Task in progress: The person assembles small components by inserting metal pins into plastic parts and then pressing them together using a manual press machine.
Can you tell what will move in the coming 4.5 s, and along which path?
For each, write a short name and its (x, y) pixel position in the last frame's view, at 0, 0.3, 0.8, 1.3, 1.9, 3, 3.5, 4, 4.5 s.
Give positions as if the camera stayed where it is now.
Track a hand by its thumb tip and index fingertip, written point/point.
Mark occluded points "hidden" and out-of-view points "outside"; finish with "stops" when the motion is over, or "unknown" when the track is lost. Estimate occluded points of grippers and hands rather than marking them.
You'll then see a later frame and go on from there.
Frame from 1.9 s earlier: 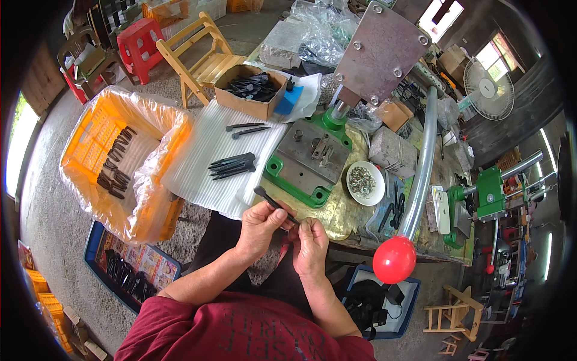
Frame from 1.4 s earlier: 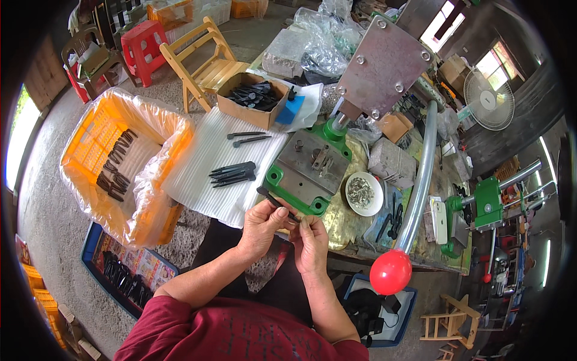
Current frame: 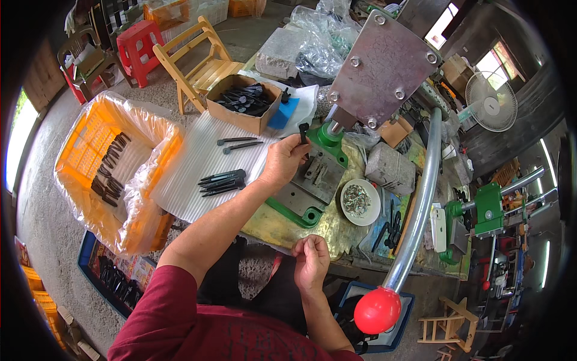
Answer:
black plastic tweezer-like part: (304, 142) (309, 144) (319, 145) (323, 147) (325, 148) (320, 140) (278, 148) (242, 139) (233, 171)
left hand: (309, 146)/(309, 146) (313, 148)/(311, 146) (317, 152)/(313, 148) (321, 153)/(318, 148) (323, 155)/(319, 150) (321, 149)/(318, 147) (281, 143)/(286, 148) (247, 150)/(248, 151) (226, 175)/(223, 168)
right hand: (311, 240)/(306, 240) (314, 240)/(308, 240) (413, 308)/(415, 284) outside/(360, 316) outside/(375, 331) outside/(363, 318) (399, 302)/(405, 278) (322, 266)/(318, 261) (309, 265)/(304, 261)

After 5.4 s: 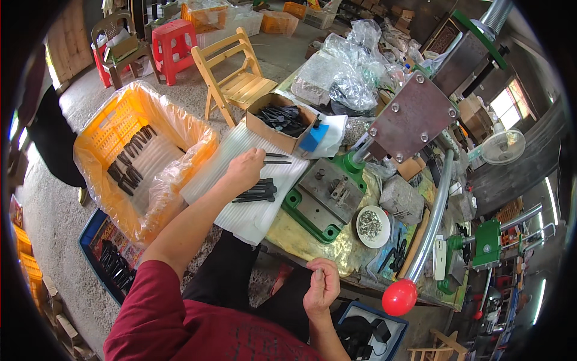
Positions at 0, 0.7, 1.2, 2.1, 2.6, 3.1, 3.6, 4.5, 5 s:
black plastic tweezer-like part: (273, 162) (297, 255) (304, 256) (276, 239) (275, 242) (274, 244) (274, 245) stops
left hand: (262, 166)/(259, 160) (282, 258)/(283, 247) (308, 263)/(315, 257) (275, 244)/(275, 245) (274, 248)/(275, 248) (273, 250)/(273, 251) unknown
right hand: (319, 269)/(316, 265) (322, 254)/(320, 253) (322, 253)/(316, 252) (375, 234)/(376, 233) (369, 233)/(371, 233) (375, 232)/(379, 228) (375, 232)/(378, 230) (378, 236)/(377, 232) (382, 234)/(379, 233)

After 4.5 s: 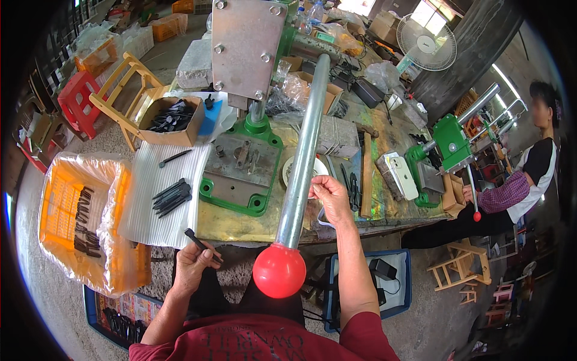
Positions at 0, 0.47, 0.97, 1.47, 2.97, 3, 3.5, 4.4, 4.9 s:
black plastic tweezer-like part: (204, 246) (206, 246) (232, 236) (241, 232) (257, 211) (262, 207) (262, 207) (263, 209) (256, 219)
left hand: (211, 250)/(214, 249) (212, 249)/(216, 249) (239, 242)/(245, 243) (249, 240)/(255, 242) (262, 215)/(265, 218) (267, 210)/(270, 214) (311, 166)/(312, 172) (271, 213)/(273, 218) (262, 222)/(265, 226)
right hand: (316, 184)/(313, 181) (318, 180)/(315, 181) (288, 210)/(286, 208) (256, 238)/(259, 237) (275, 214)/(276, 213) (280, 210)/(280, 209) (324, 174)/(323, 176) (320, 186)/(316, 185) (324, 186)/(319, 182)

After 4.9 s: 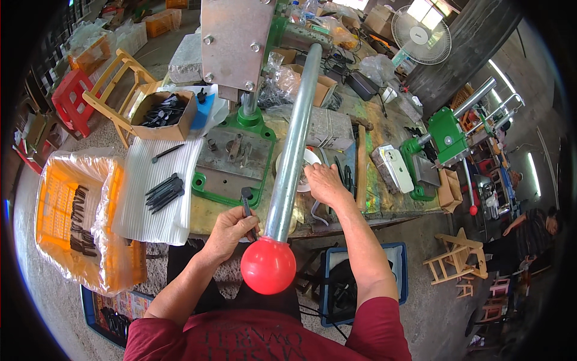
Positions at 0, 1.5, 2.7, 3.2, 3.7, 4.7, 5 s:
black plastic tweezer-like part: (248, 213) (238, 216) (220, 206) (223, 131) (226, 130) (238, 127) (239, 129)
steel press lever with red ball knob: (295, 149) (295, 149) (295, 149) (295, 149) (295, 149) (295, 149) (269, 133)
left hand: (254, 217)/(257, 220) (238, 218)/(247, 216) (225, 206)/(231, 204) (227, 135)/(229, 135) (230, 133)/(231, 134) (239, 135)/(231, 135) (239, 136)/(234, 135)
right hand: (318, 179)/(312, 175) (272, 229)/(277, 220) (267, 223)/(270, 218) (274, 223)/(276, 220) (276, 226)/(279, 222) (313, 209)/(307, 204) (307, 307)/(316, 256)

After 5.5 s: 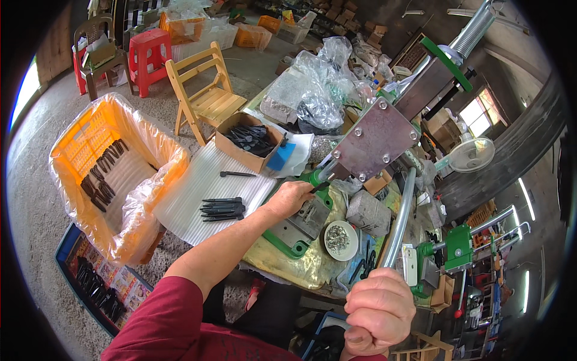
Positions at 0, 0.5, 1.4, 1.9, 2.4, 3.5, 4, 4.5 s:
black plastic tweezer-like part: (316, 189) (315, 191) (295, 178) (266, 191) (233, 193) hidden hidden hidden
black plastic tweezer-like part: (237, 174) (237, 174) (237, 174) (237, 174) (237, 174) (240, 173) (249, 234) (267, 269)
steel press lever with red ball knob: (399, 227) (374, 224) (399, 235) stops
left hand: (313, 195)/(311, 190) (312, 197)/(311, 191) (302, 183)/(303, 189) (273, 194)/(277, 196) (227, 201)/(227, 194) (234, 175)/(230, 167) (240, 235)/(238, 227) (257, 276)/(262, 257)
right hand: (336, 340)/(348, 318) (305, 273)/(311, 278) (374, 344)/(386, 311) (347, 292)/(342, 286) (330, 286)/(324, 283) (304, 279)/(299, 278) (294, 270)/(295, 263) (288, 269)/(282, 267)

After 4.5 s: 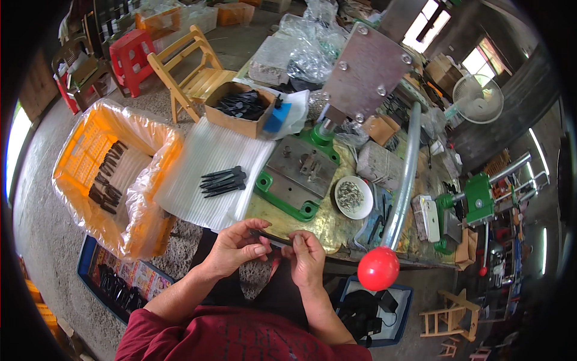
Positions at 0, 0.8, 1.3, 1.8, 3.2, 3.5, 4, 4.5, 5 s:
black plastic tweezer-like part: (274, 238) (251, 229) (252, 234) (248, 233) (249, 241) stops
left hand: (264, 247)/(267, 226) (257, 235)/(259, 238) (258, 238)/(259, 243) (255, 239)/(256, 242) (253, 246)/(254, 247) stops
right hand: (297, 235)/(291, 234) (359, 206)/(360, 206) (360, 211)/(357, 207) (363, 201)/(365, 199) (356, 210)/(355, 207) (362, 203)/(360, 202) (358, 210)/(355, 208) (361, 207)/(360, 206) (354, 205)/(355, 205)

